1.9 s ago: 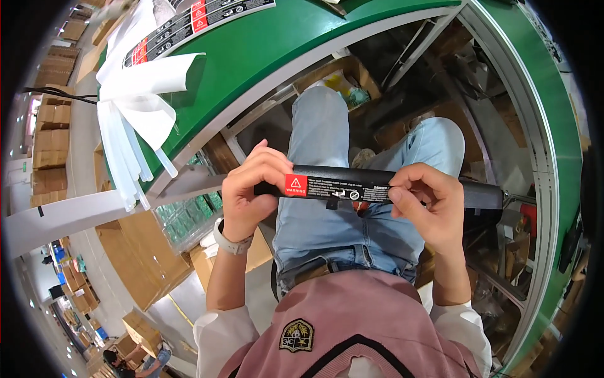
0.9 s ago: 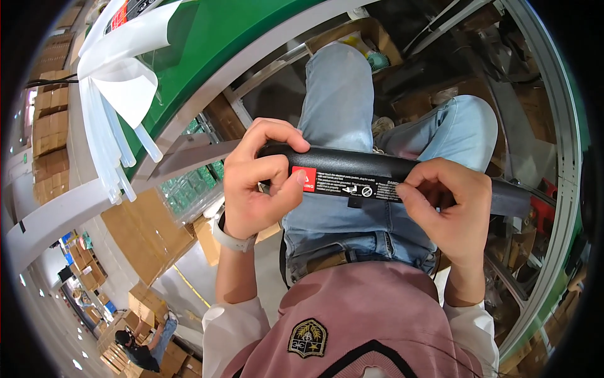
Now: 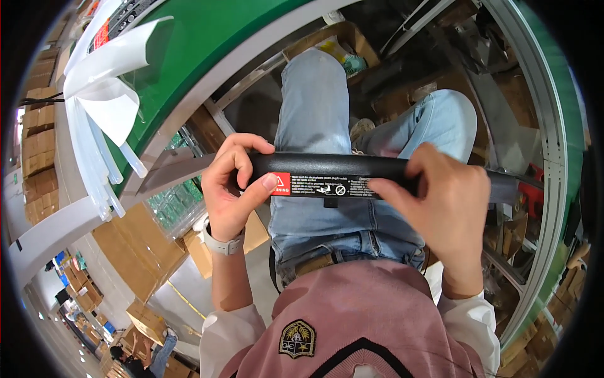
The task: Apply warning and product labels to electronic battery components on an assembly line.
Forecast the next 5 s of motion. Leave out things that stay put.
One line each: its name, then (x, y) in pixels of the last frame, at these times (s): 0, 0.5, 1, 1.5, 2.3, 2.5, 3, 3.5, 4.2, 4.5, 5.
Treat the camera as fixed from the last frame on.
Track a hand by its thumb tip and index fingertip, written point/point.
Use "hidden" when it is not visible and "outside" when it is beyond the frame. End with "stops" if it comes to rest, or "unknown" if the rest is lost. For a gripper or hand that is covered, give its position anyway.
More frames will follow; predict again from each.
black plastic panel with circuit board: (373, 172) (397, 167) (579, 161) hidden hidden hidden hidden hidden hidden hidden hidden
black plastic panel with circuit board: hidden hidden hidden hidden (581, 194) hidden (401, 168) (377, 165) stops
red and black warning label: (326, 186) (310, 168) hidden hidden hidden hidden hidden hidden hidden hidden hidden
left hand: (274, 182)/(240, 186) (261, 164)/(233, 174) (265, 121)/(263, 130) (321, 146)/(320, 150) (341, 130)/(341, 138) (376, 121)/(381, 121) (250, 171)/(255, 158) outside outside outside outside
right hand: (397, 178)/(412, 163) (471, 184)/(469, 156) (545, 239)/(553, 235) unknown

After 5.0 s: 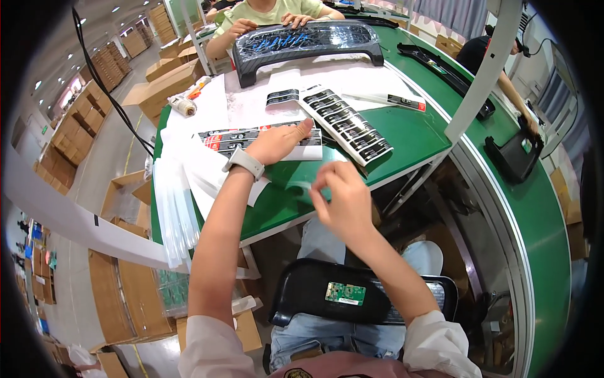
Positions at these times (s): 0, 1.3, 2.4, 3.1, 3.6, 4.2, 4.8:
black plastic panel with circuit board: (363, 296) (363, 314) (353, 325) (355, 329) (358, 328) (369, 309) (432, 270)
red and black warning label: (302, 187) (347, 324) (334, 326) (330, 330) (331, 329) (317, 301) (464, 203)
left hand: (311, 122)/(305, 136) (313, 325)/(317, 301) (305, 321)/(295, 323) (303, 323)/(279, 324) (302, 321)/(279, 322) (294, 289)/(276, 293) (291, 267)/(298, 263)
right hand: (320, 193)/(327, 192) (387, 314)/(391, 312) (364, 328)/(373, 325) (362, 330)/(371, 329) (363, 330)/(377, 324) (430, 318)/(426, 301) (489, 343)/(494, 336)

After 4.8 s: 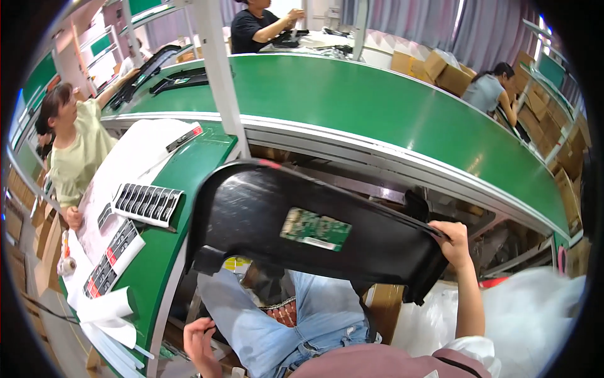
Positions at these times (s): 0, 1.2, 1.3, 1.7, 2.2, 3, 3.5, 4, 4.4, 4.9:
black plastic panel with circuit board: (326, 232) (264, 303) (266, 304) (266, 304) (266, 304) (266, 304) (266, 304) (276, 300) (261, 291) (289, 284)
red and black warning label: (283, 168) hidden hidden hidden hidden hidden hidden hidden (196, 335) (204, 333)
black product label: hidden hidden hidden hidden hidden (135, 300) (197, 234) (264, 237) (248, 269) (301, 256)
white backing sheet with black product labels: hidden (108, 198) (108, 202) (123, 256) (140, 246) (153, 256) (103, 235) (102, 247) stops
left hand: (194, 334)/(202, 326) (190, 334)/(190, 329) (169, 327)/(170, 321) (115, 279)/(103, 282) (128, 293)/(118, 287) (125, 294)/(120, 291) (83, 260)/(85, 266) (162, 286)/(156, 277) (262, 308)/(246, 284) (287, 283)/(277, 269)
right hand: (432, 234)/(428, 227) (119, 207)/(116, 205) (117, 212)/(115, 209) (144, 284)/(128, 278) (125, 285)/(115, 284) (133, 284)/(122, 284) (192, 239)/(185, 233) (304, 260)/(275, 241) (275, 280)/(248, 271) (322, 251)/(321, 248)

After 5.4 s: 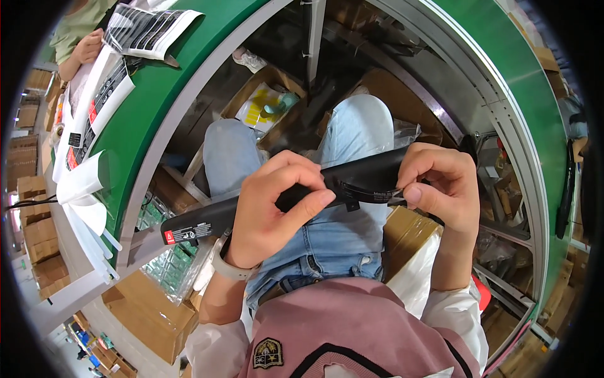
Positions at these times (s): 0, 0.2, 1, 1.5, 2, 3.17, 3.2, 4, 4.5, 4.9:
black plastic panel with circuit board: (330, 187) (331, 188) (330, 192) (328, 195) (331, 194) (363, 131) (394, 103) hidden hidden hidden
red and black warning label: (187, 233) (190, 232) (197, 229) (200, 228) (204, 227) hidden hidden hidden hidden hidden
black product label: (366, 194) (377, 199) (350, 194) (351, 197) (349, 199) hidden hidden hidden hidden hidden
left hand: (329, 202)/(321, 172) (327, 198)/(319, 180) (324, 198)/(310, 203) (320, 204)/(299, 207) (321, 203)/(296, 193) (266, 245)/(250, 257) (266, 257)/(253, 270) (136, 213)/(125, 210) (95, 184)/(83, 182) (104, 187)/(91, 186)
right hand: (403, 195)/(403, 187) (398, 201)/(402, 187) (384, 185)/(390, 179) (386, 187)/(392, 181) (385, 190)/(391, 184) (494, 180)/(496, 163) (511, 184)/(513, 171) outside (105, 181)/(98, 170) (114, 108)/(104, 104)

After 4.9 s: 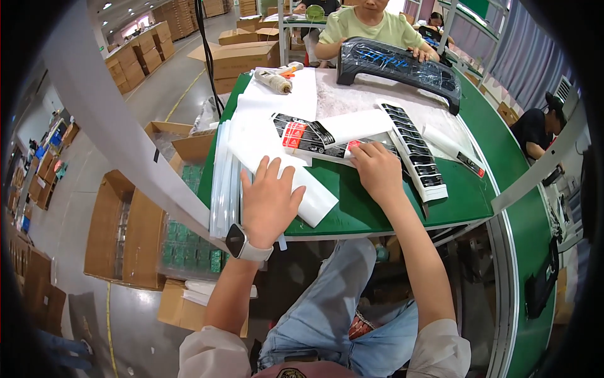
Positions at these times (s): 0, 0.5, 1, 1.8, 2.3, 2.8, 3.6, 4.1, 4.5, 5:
black plastic panel with circuit board: hidden hidden hidden hidden hidden hidden (528, 366) (455, 363) (422, 327) (400, 308)
red and black warning label: hidden hidden hidden hidden (542, 286) hidden hidden (517, 372) (452, 306) (374, 302)
sheet of red and black warning labels: (342, 149) (358, 165) (400, 193) (402, 203) (303, 127) (325, 140) stops
left hand: (299, 189)/(288, 170) (331, 169)/(321, 142) (400, 208)/(400, 189) (392, 204)/(396, 190) (309, 117)/(301, 110) (361, 151)/(358, 136) (457, 259)/(466, 242) (376, 280)/(400, 271) (356, 305)/(366, 285) (352, 288)/(348, 290)
right hand: (356, 162)/(356, 150) (394, 177)/(390, 166) (409, 224)/(414, 209) (404, 233)/(417, 223) (525, 313)/(537, 313) unknown

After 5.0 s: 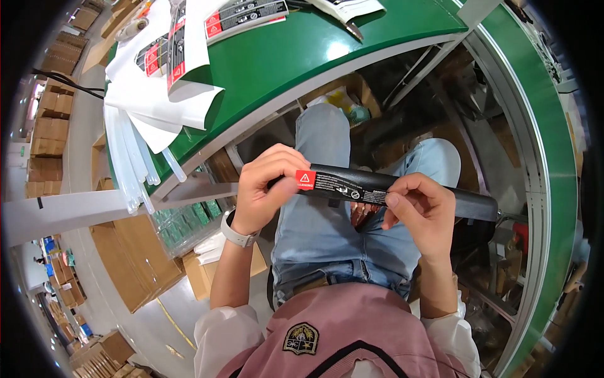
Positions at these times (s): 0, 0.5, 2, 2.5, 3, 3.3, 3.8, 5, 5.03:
black plastic panel with circuit board: (377, 187) (369, 189) (367, 191) (381, 179) (354, 222) (349, 226) stops
red and black warning label: (342, 187) (331, 196) (327, 196) (339, 174) hidden hidden hidden hidden hidden
white backing sheet with black product labels: outside outside outside outside outside (222, 8) (282, 8) (332, 93) (332, 94)
left hand: (300, 180)/(299, 184) (299, 182)/(288, 187) (294, 184)/(264, 184) (290, 149)/(291, 151) (288, 167)/(283, 161) (276, 90)/(259, 46) (242, 19)/(253, 27) (302, 115)/(302, 89) (301, 115)/(301, 91)
right hand: (387, 198)/(391, 193) (370, 198)/(377, 199) (382, 201)/(395, 191) (399, 185)/(389, 157) outside outside outside (325, 103)/(309, 73) (325, 103)/(309, 74)

